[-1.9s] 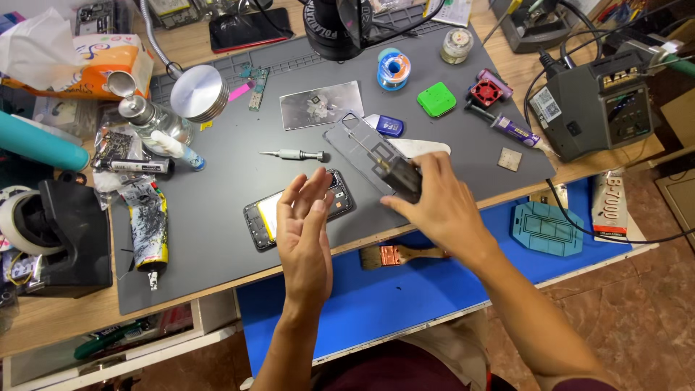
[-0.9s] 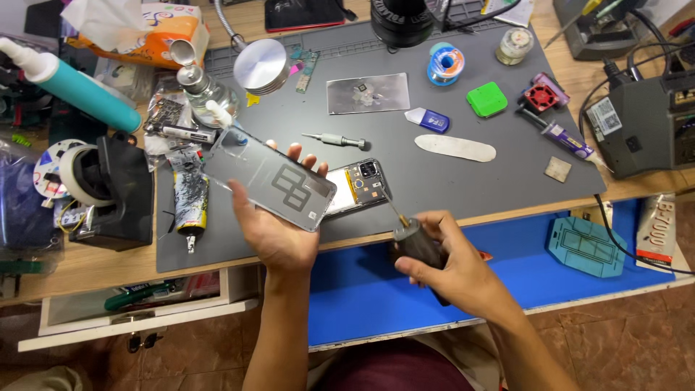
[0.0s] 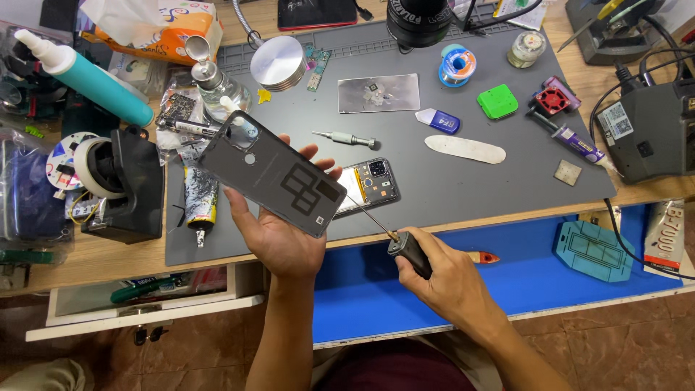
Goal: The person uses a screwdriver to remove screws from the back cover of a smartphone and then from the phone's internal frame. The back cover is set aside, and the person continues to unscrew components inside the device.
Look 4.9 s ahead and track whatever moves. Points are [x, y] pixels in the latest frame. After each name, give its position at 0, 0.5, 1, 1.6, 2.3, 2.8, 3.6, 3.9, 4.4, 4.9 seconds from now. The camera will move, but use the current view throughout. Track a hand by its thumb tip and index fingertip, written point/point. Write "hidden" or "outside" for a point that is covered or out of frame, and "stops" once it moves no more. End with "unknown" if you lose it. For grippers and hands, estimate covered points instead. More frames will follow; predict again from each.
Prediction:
gray smartphone back cover: [273, 174] [276, 173] [278, 170] [281, 172] [302, 184] [315, 193] [329, 193] [336, 193] [345, 193] [358, 216]
black electric screwdriver with long bit: [412, 256] [405, 263] [401, 269] [393, 281] [383, 275] [374, 273] [373, 274] [371, 273] [378, 261] [432, 231]
left hand: [228, 190]/[287, 140] [231, 181]/[289, 143] [233, 180]/[290, 139] [234, 181]/[290, 138] [248, 200]/[314, 148] [280, 197]/[332, 153] [297, 211]/[341, 154] [308, 203]/[349, 154] [319, 218]/[363, 162] [319, 227]/[365, 207]
right hand: [401, 261]/[401, 234] [393, 271]/[397, 244] [388, 278]/[392, 252] [383, 292]/[381, 264] [372, 285]/[370, 256] [364, 284]/[359, 255] [361, 283]/[360, 253] [360, 283]/[357, 251] [368, 265]/[357, 249] [407, 237]/[414, 215]

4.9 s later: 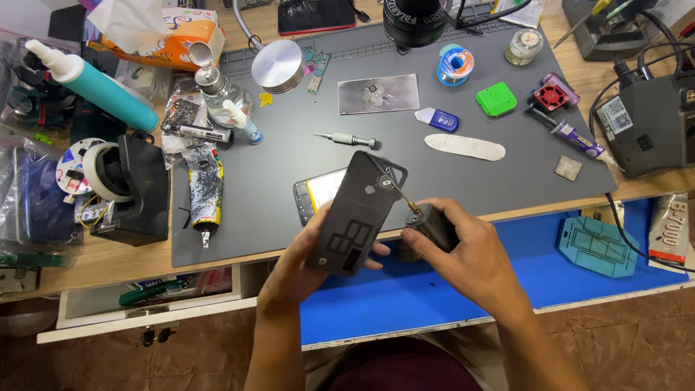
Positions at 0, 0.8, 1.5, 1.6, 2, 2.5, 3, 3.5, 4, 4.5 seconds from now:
gray smartphone back cover: [357, 213] [267, 159] [278, 157] [278, 158] [284, 160] [289, 160] [294, 163] [296, 163] [292, 163] [283, 163]
black electric screwdriver with long bit: [431, 227] [399, 243] [389, 253] [387, 254] [381, 255] [381, 251] [382, 243] [380, 248] stops
left hand: [318, 224]/[364, 204] [269, 156]/[295, 133] [236, 164]/[304, 130] [236, 165]/[304, 130] [245, 166]/[311, 133] [249, 168]/[317, 135] [255, 168]/[326, 137] [256, 166]/[327, 138] [252, 167]/[324, 139] [242, 170]/[313, 137]
right hand: [407, 234]/[413, 212] [382, 251]/[384, 230] [372, 262]/[377, 240] [370, 263]/[374, 243] [364, 263]/[367, 243] [364, 259]/[370, 240] [366, 251]/[374, 229] [364, 257]/[369, 230] stops

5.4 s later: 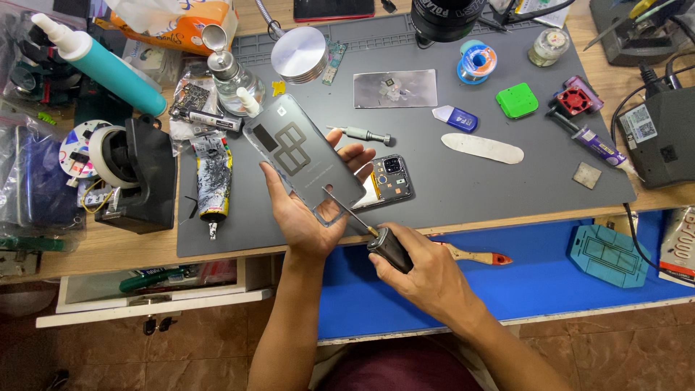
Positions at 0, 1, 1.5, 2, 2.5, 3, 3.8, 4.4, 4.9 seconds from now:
gray smartphone back cover: [304, 157] [281, 160] [277, 160] [274, 160] [283, 161] [295, 166] [340, 195] [365, 194] [323, 168]
black electric screwdriver with long bit: [391, 250] [379, 273] [381, 275] [393, 261] [395, 260] [377, 265] [430, 234] [443, 224] [450, 228]
left hand: [260, 162]/[339, 133] [235, 167]/[310, 128] [230, 169]/[304, 128] [230, 170]/[300, 127] [240, 164]/[308, 129] [249, 180]/[325, 134] [397, 223]/[356, 148] [312, 191]/[340, 161] [287, 178]/[291, 166]
right hand: [373, 259]/[380, 229] [361, 284]/[362, 253] [364, 287]/[364, 256] [377, 272]/[379, 243] [378, 269]/[381, 243] [361, 274]/[359, 243] [433, 209]/[410, 189] [429, 210]/[419, 186] [429, 235]/[432, 200]

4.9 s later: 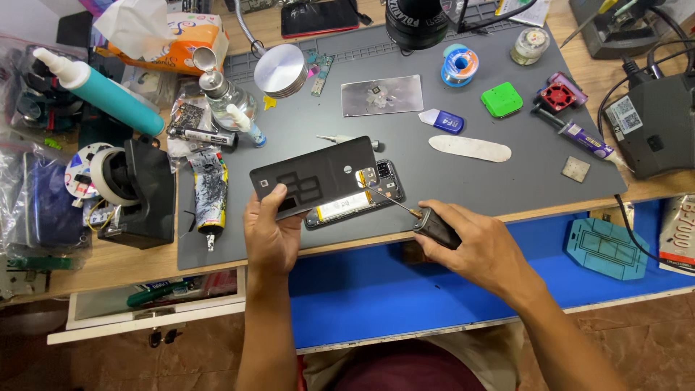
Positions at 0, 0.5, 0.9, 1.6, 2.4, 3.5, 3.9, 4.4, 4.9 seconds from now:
gray smartphone back cover: [314, 177] [310, 174] [320, 177] [334, 187] [336, 187] [327, 136] stops
black electric screwdriver with long bit: [439, 229] [443, 227] [428, 238] [424, 245] [425, 244] [405, 192] [396, 182] [391, 178] [388, 177]
left hand: [279, 189]/[283, 177] [274, 183]/[276, 175] [283, 183]/[288, 173] [289, 180]/[305, 164] [291, 176]/[306, 160] [265, 129]/[291, 117] [267, 121]/[287, 108] stops
right hand: [419, 238]/[420, 203] [423, 236]/[427, 203] [411, 247]/[411, 218] [408, 256]/[405, 225] [412, 256]/[407, 227] [390, 207]/[391, 177] [381, 197]/[381, 167] [378, 194]/[375, 165] [376, 193]/[373, 163]

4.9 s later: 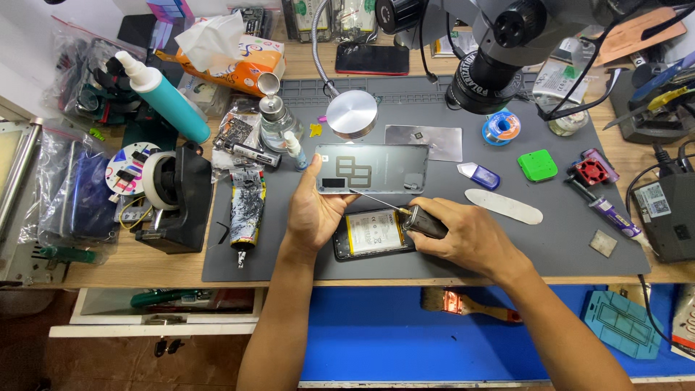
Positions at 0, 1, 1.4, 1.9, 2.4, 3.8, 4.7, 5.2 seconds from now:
gray smartphone back cover: [370, 169] [346, 147] [338, 152] [337, 152] [338, 153] [335, 153] stops
black electric screwdriver with long bit: [426, 223] [407, 229] [403, 229] [401, 232] [394, 238] [389, 244] [384, 248] [383, 250]
left hand: [316, 155]/[336, 143] [304, 160]/[317, 139] [298, 164]/[306, 138] [295, 164]/[304, 142] [294, 161]/[306, 138] [293, 168]/[307, 143] [287, 168]/[301, 140] [282, 177]/[294, 143]
right hand: [412, 236]/[411, 206] [387, 236]/[396, 209] [380, 237]/[389, 210] [380, 239]/[388, 213] [372, 244]/[379, 217] [369, 252]/[376, 226] [363, 257]/[372, 231] [362, 258]/[371, 233]

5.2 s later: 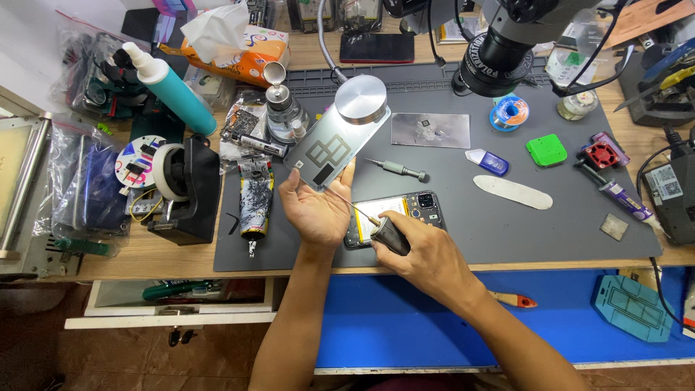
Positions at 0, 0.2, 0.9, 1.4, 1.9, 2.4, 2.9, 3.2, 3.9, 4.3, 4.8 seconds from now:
gray smartphone back cover: [338, 142] [341, 144] [343, 146] [343, 146] [343, 146] [343, 148] [348, 145] [352, 149] [365, 163] stops
black electric screwdriver with long bit: [392, 237] [404, 227] [408, 224] [406, 227] [407, 228] [406, 229] [449, 207] [489, 203] [494, 246] [444, 287] [443, 308]
left hand: [290, 165]/[301, 132] [294, 165]/[302, 133] [296, 167]/[303, 135] [297, 169]/[304, 136] [297, 170]/[303, 138] [297, 168]/[305, 137] [337, 165]/[323, 143] [345, 165]/[324, 148] [358, 183]/[357, 162] [420, 235]/[425, 231] [443, 247]/[449, 249]
right hand: [372, 245]/[380, 220] [383, 234]/[393, 207] [390, 231]/[398, 206] [387, 232]/[394, 206] [388, 233]/[396, 207] [385, 235]/[393, 209] [426, 212]/[437, 188] [463, 205]/[477, 181] [471, 253]/[478, 219] [422, 298]/[433, 258] [434, 319]/[435, 283]

